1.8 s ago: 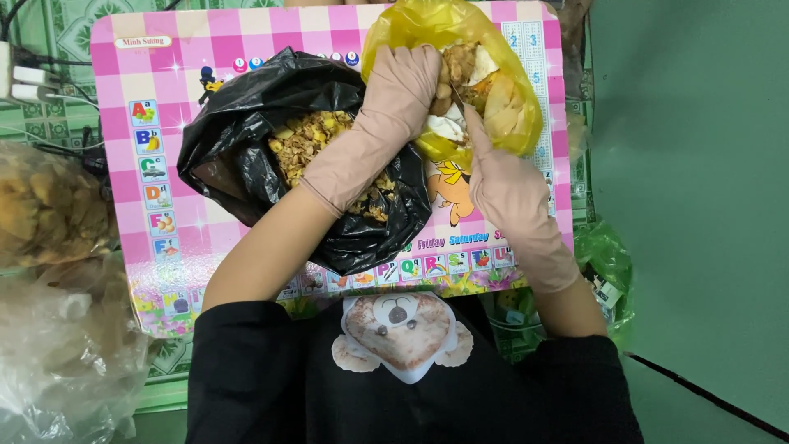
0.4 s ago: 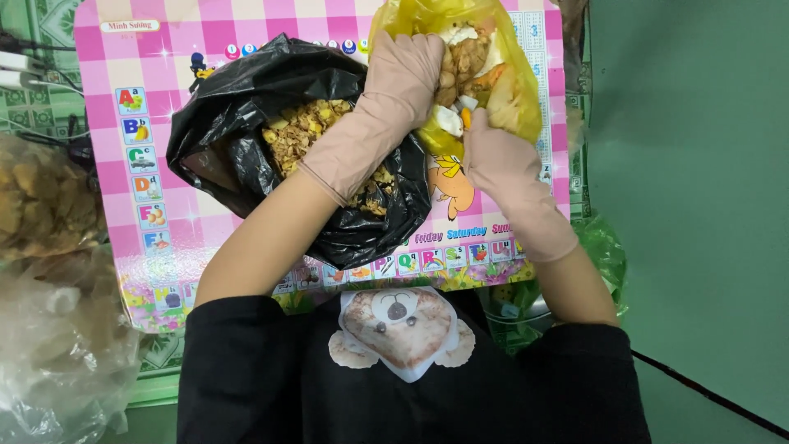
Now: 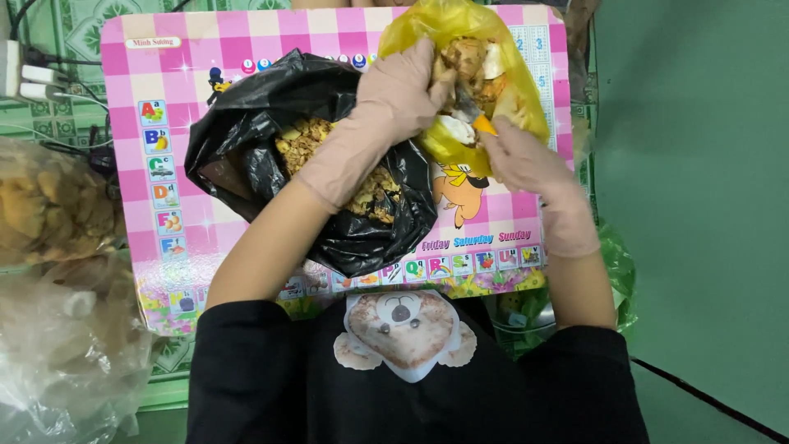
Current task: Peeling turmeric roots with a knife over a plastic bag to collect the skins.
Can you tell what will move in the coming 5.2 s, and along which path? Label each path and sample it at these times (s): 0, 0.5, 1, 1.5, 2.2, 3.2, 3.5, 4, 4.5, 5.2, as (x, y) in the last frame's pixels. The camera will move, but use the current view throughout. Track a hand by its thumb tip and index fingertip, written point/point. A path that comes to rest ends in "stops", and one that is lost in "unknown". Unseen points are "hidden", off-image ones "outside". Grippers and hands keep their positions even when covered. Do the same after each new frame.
knife with orange handle: (475, 113) (488, 103) (495, 101) (498, 103) (502, 99) (522, 87) (546, 114) (540, 120) stops
knobby turmeric root: (441, 79) (407, 83) (309, 162) (296, 170) (341, 169) (295, 159) stops
large turmeric root clump: (465, 58) (465, 58) (465, 58) (465, 58) (465, 58) (479, 63) (486, 61) (458, 75) (463, 77) (463, 85)
left hand: (448, 74)/(423, 65) (394, 86)/(416, 43) (314, 178)/(318, 156) (284, 182)/(285, 169) (359, 163)/(341, 158) (443, 65)/(449, 46) (462, 79)/(449, 64) (452, 68)/(419, 76) (462, 94)/(454, 78) (450, 91)/(448, 70)
right hand: (486, 137)/(493, 145) (519, 147)/(516, 121) (518, 140)/(520, 111) (508, 133)/(520, 116) (519, 133)/(532, 109) (532, 120)/(545, 101) (535, 118)/(544, 98) (529, 121)/(542, 100) stops

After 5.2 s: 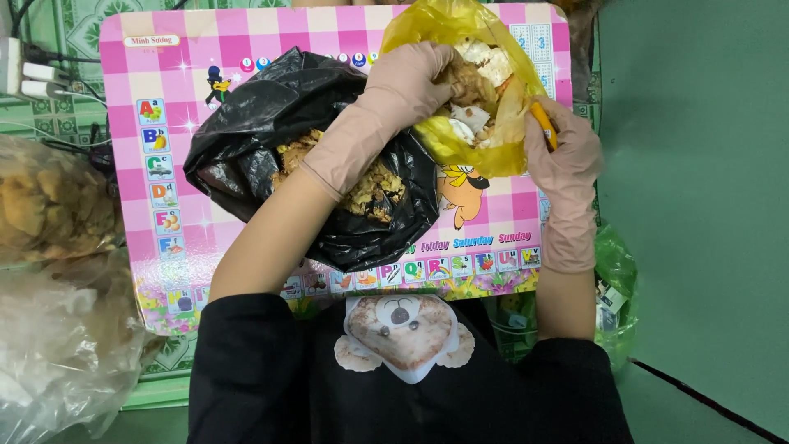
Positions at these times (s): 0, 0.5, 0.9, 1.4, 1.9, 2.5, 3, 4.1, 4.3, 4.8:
knife with orange handle: (540, 118) (542, 118) (542, 119) (528, 79) (495, 92) (502, 91) (519, 81) (524, 86) (544, 87) (544, 86)
left hand: (452, 89)/(450, 67) (449, 72)/(453, 62) (451, 73)/(439, 69) (443, 90)/(420, 88) (438, 85)/(421, 93) (445, 73)/(425, 94) (452, 99)/(439, 123) (438, 60)/(431, 62) (446, 74)/(442, 73) (445, 67)/(445, 56)
right hand: (529, 118)/(543, 99) (531, 119)/(543, 100) (531, 119)/(544, 100) (534, 118)/(552, 82) (510, 128)/(520, 99) (516, 126)/(525, 95) (528, 118)/(540, 85) (531, 117)/(537, 83) (543, 120)/(561, 83) (546, 120)/(562, 81)

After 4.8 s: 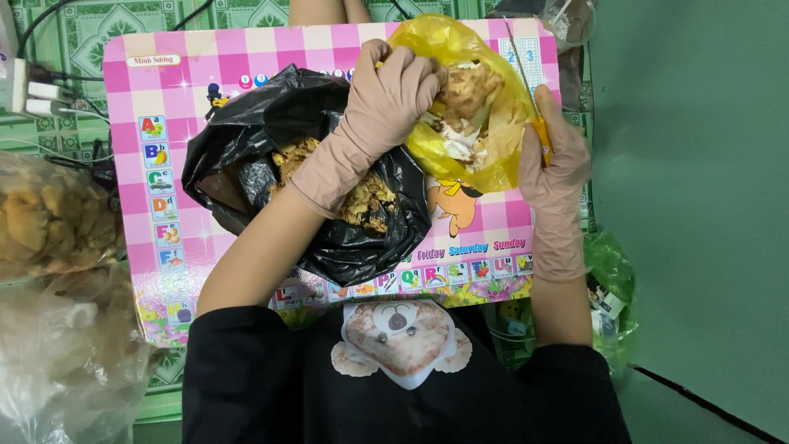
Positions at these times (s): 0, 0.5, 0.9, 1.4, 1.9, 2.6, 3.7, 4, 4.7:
knife with orange handle: (529, 94) (528, 113) (488, 87) (480, 111) (514, 99) (354, 165) (368, 169) (376, 186) (400, 194)
branched turmeric root: hidden hidden hidden hidden (339, 145) (335, 188) (323, 208) (329, 200) (360, 196)
large turmeric root clump: (467, 90) (458, 92) (451, 101) (448, 101) stops
left hand: (435, 77)/(434, 68) (426, 101)/(422, 86) (406, 97)/(402, 99) (438, 99)/(437, 98) (321, 148)/(342, 146) (341, 209)/(339, 194) (306, 190)/(315, 204) (296, 198)/(329, 180) (309, 202)/(349, 180)
right hand: (532, 127)/(546, 89) (525, 127)/(539, 91) (511, 139)/(511, 105) (503, 142)/(518, 96) (524, 135)/(533, 92) (409, 171)/(364, 157) (395, 190)/(371, 165) (392, 200)/(370, 158) (371, 208)/(369, 181)

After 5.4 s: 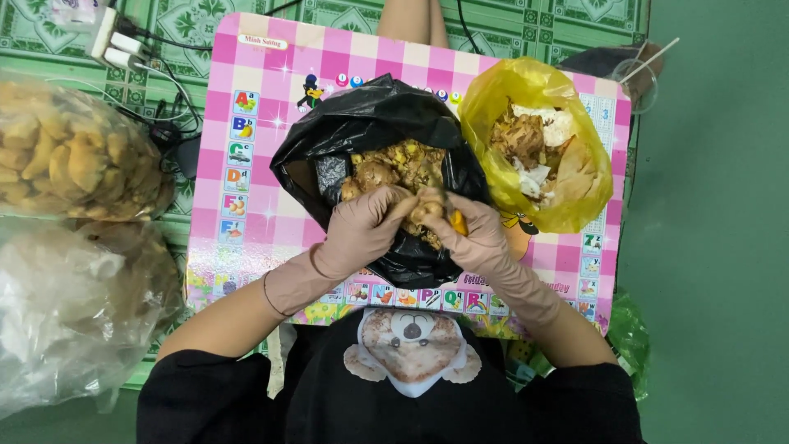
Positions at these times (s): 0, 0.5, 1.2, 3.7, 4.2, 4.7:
knife with orange handle: (455, 215) (472, 171) (449, 225) (407, 201) (437, 196) (409, 207)
branched turmeric root: (425, 207) (430, 202) (419, 210) (411, 217) (409, 208) (405, 211)
left hand: (407, 203)/(408, 207) (405, 216)/(425, 196) (422, 209)/(436, 206) (412, 231)/(413, 232) (405, 228)/(417, 207) (402, 225)/(406, 223)
right hand: (428, 224)/(433, 194) (467, 190)/(437, 184) (433, 237)/(438, 199) (434, 227)/(421, 187) (454, 208)/(437, 169) (437, 234)/(426, 186)

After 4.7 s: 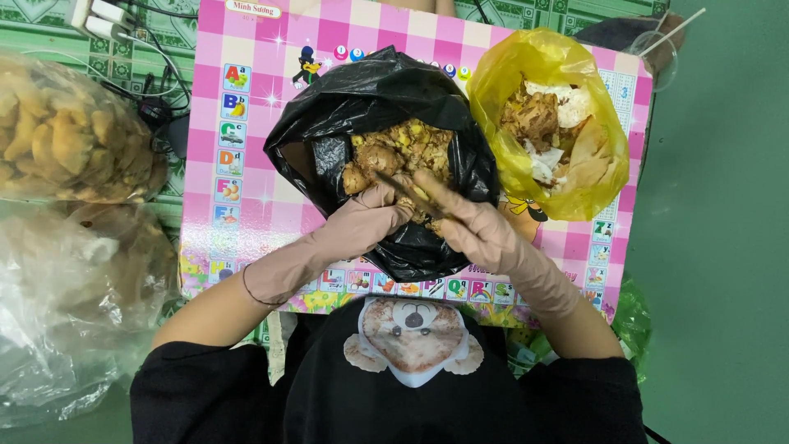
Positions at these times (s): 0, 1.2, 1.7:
knife with orange handle: (413, 197) (425, 196) (399, 205)
right hand: (442, 226)/(433, 175) (441, 226)/(426, 175) (433, 232)/(418, 186)

